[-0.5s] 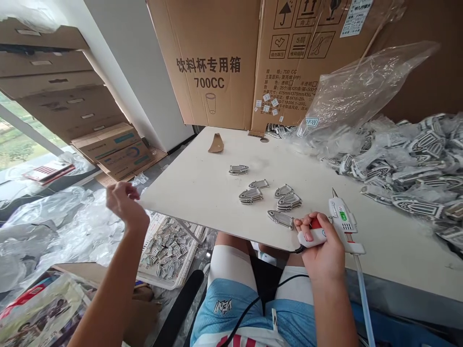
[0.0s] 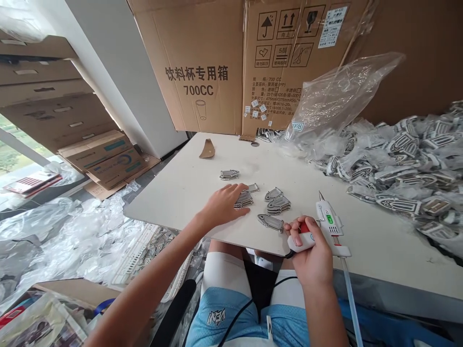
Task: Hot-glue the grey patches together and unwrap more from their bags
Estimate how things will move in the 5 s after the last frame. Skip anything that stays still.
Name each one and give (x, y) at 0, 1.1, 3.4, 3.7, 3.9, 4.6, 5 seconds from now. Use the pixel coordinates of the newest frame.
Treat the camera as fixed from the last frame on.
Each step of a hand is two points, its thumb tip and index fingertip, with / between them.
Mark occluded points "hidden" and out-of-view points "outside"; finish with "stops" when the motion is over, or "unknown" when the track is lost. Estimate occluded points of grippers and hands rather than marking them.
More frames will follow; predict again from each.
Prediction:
white and red hot glue gun: (326, 227) (327, 225) (325, 227) (327, 227) (327, 226) (325, 219) (325, 218)
stack of grey patches: (244, 200) (235, 167) hidden hidden hidden hidden hidden
left hand: (249, 209)/(249, 192) (238, 170)/(241, 167) unknown

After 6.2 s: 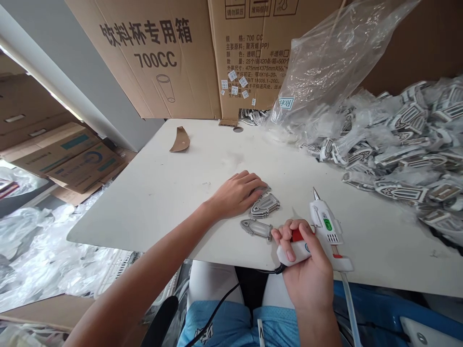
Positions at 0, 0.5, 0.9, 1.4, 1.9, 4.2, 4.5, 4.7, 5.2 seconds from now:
white and red hot glue gun: (323, 232) (322, 233) (322, 232) (322, 232) (327, 235) (321, 246) (325, 243) (330, 247) (326, 231)
grey fish-shaped patch: (263, 191) (263, 191) (261, 189) (250, 189) (264, 197) hidden hidden hidden hidden
left hand: (261, 192)/(271, 190) (260, 190)/(268, 188) (256, 191)/(267, 190) (254, 195)/(250, 190) (273, 205)/(271, 194) (108, 256)/(113, 251) unknown
right hand: (300, 224)/(295, 235) (300, 224)/(295, 235) (300, 223)/(294, 234) (301, 224)/(295, 235) (305, 226)/(298, 235) (298, 233)/(293, 238) (304, 230)/(298, 238) (308, 233)/(300, 239) (306, 222)/(300, 232)

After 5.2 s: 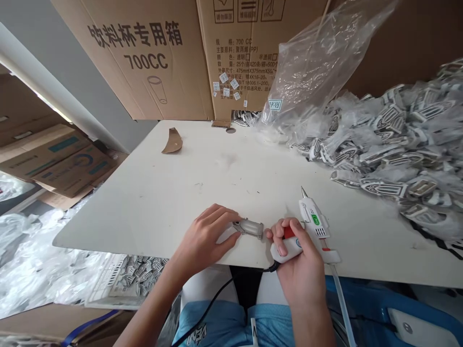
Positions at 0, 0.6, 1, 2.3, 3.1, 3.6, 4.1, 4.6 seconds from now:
white and red hot glue gun: (311, 228) (305, 220) (305, 222) stops
left hand: (238, 232)/(245, 222) (237, 230)/(247, 226) (237, 231)/(247, 227) (240, 235)/(248, 228) (236, 233)/(248, 230) stops

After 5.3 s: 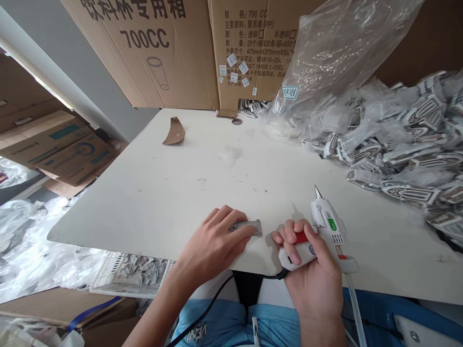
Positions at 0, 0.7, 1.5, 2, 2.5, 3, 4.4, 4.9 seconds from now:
white and red hot glue gun: (327, 233) (327, 234) (330, 253) (322, 254) (314, 249) (321, 253) (213, 250) (78, 184)
grey fish-shaped patch: (246, 227) (246, 228) (248, 233) (249, 239) (195, 247) hidden hidden hidden
left hand: (245, 235)/(256, 234) (244, 234)/(253, 235) (246, 242)/(256, 238) (247, 249)/(252, 247) (201, 252)/(206, 241) (94, 278)/(86, 285) (196, 295)/(180, 255) (89, 224)/(81, 202)
right hand: (304, 223)/(300, 234) (303, 223)/(299, 235) (306, 231)/(297, 240) (297, 229)/(290, 236) (288, 227)/(284, 230) (293, 232)/(289, 235) (203, 245)/(201, 223) (109, 265)/(144, 200)

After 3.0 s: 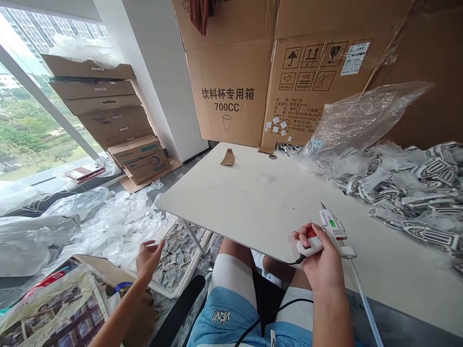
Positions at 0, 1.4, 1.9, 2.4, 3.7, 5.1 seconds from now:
white and red hot glue gun: (329, 231) (263, 213) (206, 172) hidden (201, 164) (200, 163)
grey patches in a clear bag: hidden hidden hidden hidden (344, 175) (294, 178)
left hand: (164, 238)/(156, 243) (245, 242)/(242, 214) (213, 184)/(202, 178) unknown
right hand: (312, 223)/(309, 227) (260, 206)/(251, 205) (213, 206)/(224, 185) (292, 187)/(287, 185) (333, 178)/(337, 175) (293, 184)/(293, 172)

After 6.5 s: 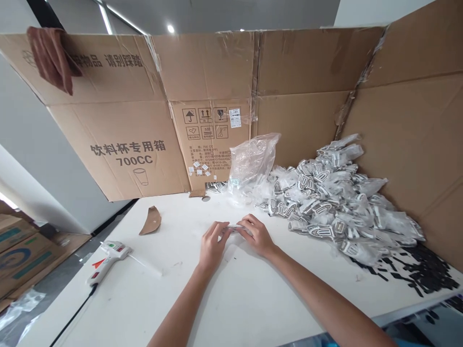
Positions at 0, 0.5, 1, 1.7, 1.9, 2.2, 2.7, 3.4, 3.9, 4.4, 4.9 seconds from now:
grey patches in a clear bag: (234, 228) (236, 238) (231, 236) (225, 235) (223, 236) (229, 234) (229, 234) hidden hidden hidden hidden
grey patches in a clear bag: hidden hidden hidden hidden hidden (282, 211) (275, 209) (237, 229) (238, 231) (240, 230) (229, 231)
left hand: (229, 229)/(230, 227) (229, 229)/(230, 232) (222, 228)/(224, 231) (220, 229)/(226, 221) (227, 230)/(225, 218) (218, 230)/(225, 217) (222, 228)/(221, 218) (234, 233)/(232, 231) (232, 231)/(232, 233) (232, 232)/(232, 236) (224, 228)/(224, 234)
right hand: (239, 229)/(235, 228) (245, 225)/(240, 225) (267, 216)/(267, 212) (279, 210)/(274, 205) (276, 209)/(274, 205) (277, 212)/(275, 208) (273, 207)/(269, 202) (244, 227)/(240, 225) (246, 225)/(242, 227) (250, 222)/(248, 219) (282, 216)/(283, 211)

